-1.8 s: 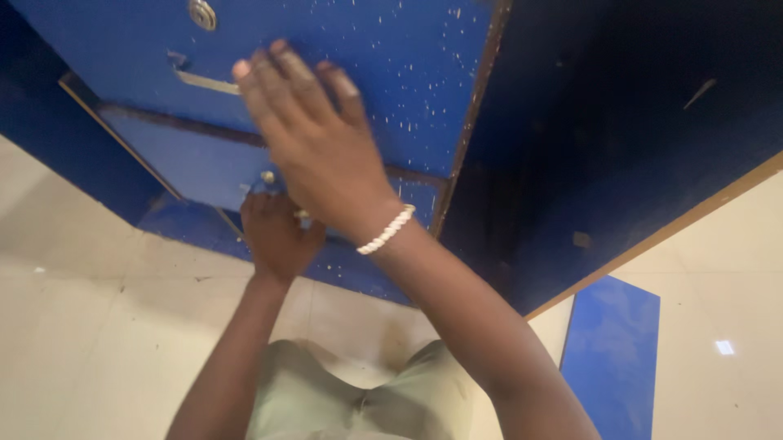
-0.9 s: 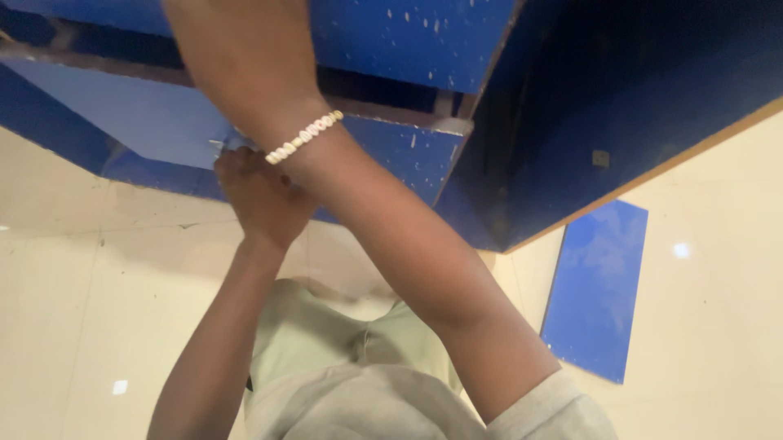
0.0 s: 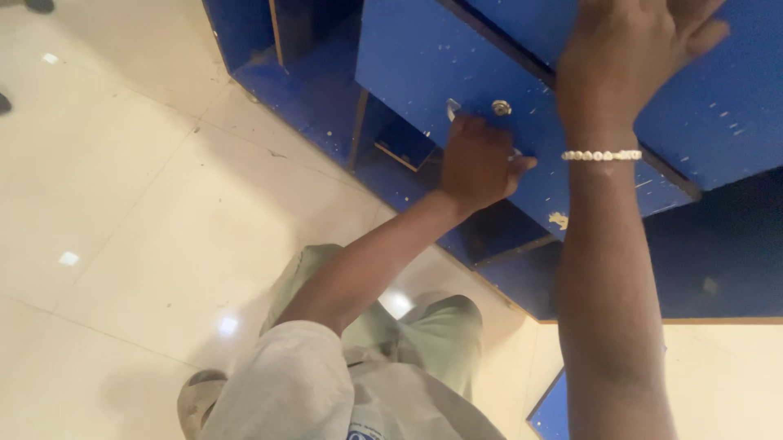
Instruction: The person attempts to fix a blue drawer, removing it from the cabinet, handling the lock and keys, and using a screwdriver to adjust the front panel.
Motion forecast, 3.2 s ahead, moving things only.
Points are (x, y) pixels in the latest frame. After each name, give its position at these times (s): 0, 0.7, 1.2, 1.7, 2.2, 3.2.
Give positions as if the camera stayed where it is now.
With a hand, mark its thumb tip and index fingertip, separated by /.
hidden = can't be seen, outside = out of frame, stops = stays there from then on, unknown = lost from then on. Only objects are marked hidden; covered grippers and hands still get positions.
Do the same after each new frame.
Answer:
blue drawer with metal handle and chipped front: (489, 128) (456, 123) (442, 105) (483, 105) (458, 114) (463, 121)
blue drawer with metal handle and lock: (661, 61) (586, 1) (575, 30) (582, 45) outside outside
left hand: (534, 160)/(507, 152) (463, 147)/(469, 120) (378, 31)/outside (363, 14)/outside (322, 28)/outside (324, 46)/(330, 43)
right hand: outside/(606, 7) (619, 43)/(624, 72) (590, 61)/(591, 97) (620, 7)/(620, 28) (415, 139)/(450, 122) (460, 161)/(465, 186)

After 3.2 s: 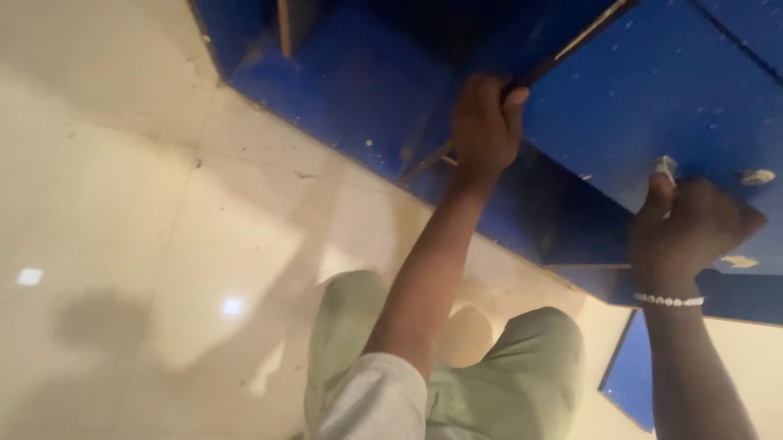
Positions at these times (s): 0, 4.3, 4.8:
blue drawer with metal handle and chipped front: (710, 171) (707, 129) (735, 100)
blue drawer with metal handle and lock: (756, 24) outside outside
left hand: (517, 93)/(505, 79) outside outside
right hand: (657, 191)/(662, 218) outside (751, 227)/outside

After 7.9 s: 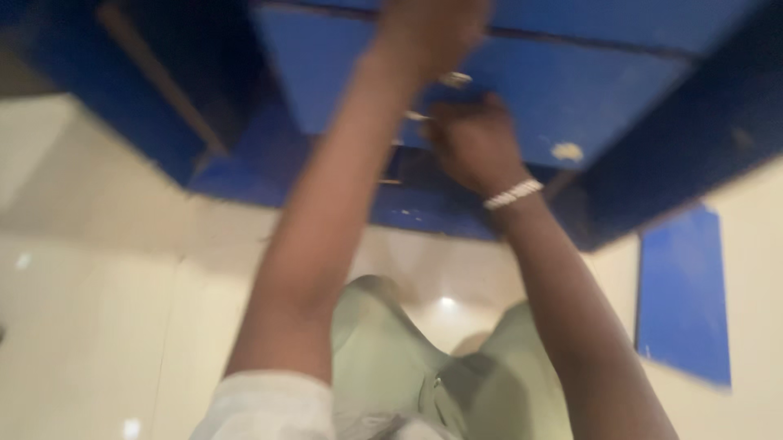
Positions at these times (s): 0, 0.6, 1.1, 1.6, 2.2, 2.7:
blue drawer with metal handle and chipped front: (453, 98) (472, 96) (448, 145) (456, 155) (463, 154) (466, 159)
blue drawer with metal handle and lock: (526, 15) (428, 1) stops
left hand: (476, 11)/(469, 3) (292, 23)/outside (311, 99)/(297, 84) (313, 96)/(291, 58) (309, 97)/(310, 62) (312, 91)/(311, 57)
right hand: (428, 130)/(438, 129) (450, 153)/(457, 128) (446, 181)/(459, 174) (425, 168)/(448, 171) (424, 154)/(447, 166) (422, 160)/(445, 168)

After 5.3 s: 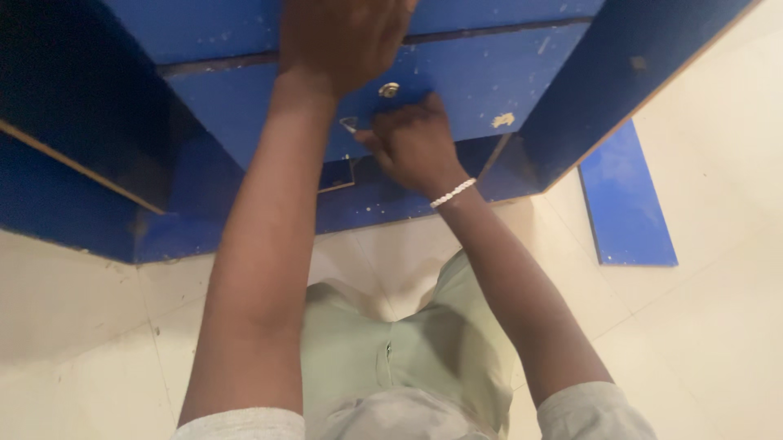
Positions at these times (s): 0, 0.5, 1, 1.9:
blue drawer with metal handle and chipped front: (385, 108) (387, 109) (382, 105) (408, 159)
blue drawer with metal handle and lock: hidden hidden outside (416, 14)
right hand: (361, 137)/(386, 142) (364, 138)/(388, 141) (368, 139)/(384, 138) (395, 185)/(403, 178)

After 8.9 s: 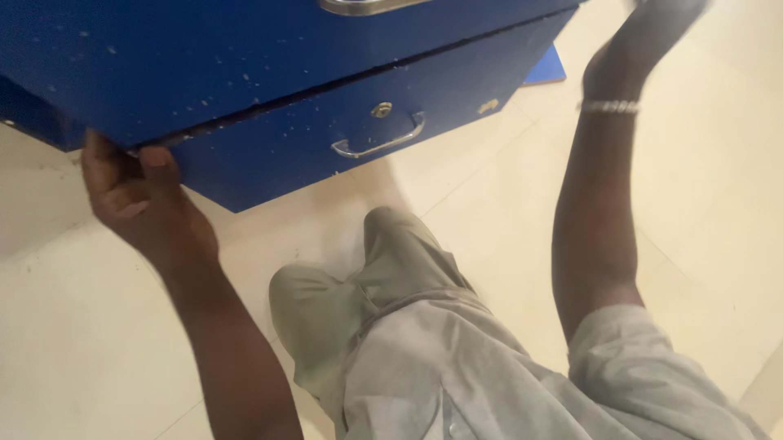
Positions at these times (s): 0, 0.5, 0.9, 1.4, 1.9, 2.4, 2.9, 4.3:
blue drawer with metal handle and chipped front: (379, 125) (399, 91) (379, 52) (380, 25) (410, 30) (399, 37) (380, 38) (388, 28)
blue drawer with metal handle and lock: (330, 31) outside outside outside outside outside outside outside
left hand: (162, 156)/(107, 116) (174, 65)/(162, 58) (83, 49)/(81, 58) (50, 5)/(76, 27) (54, 16)/outside outside outside outside

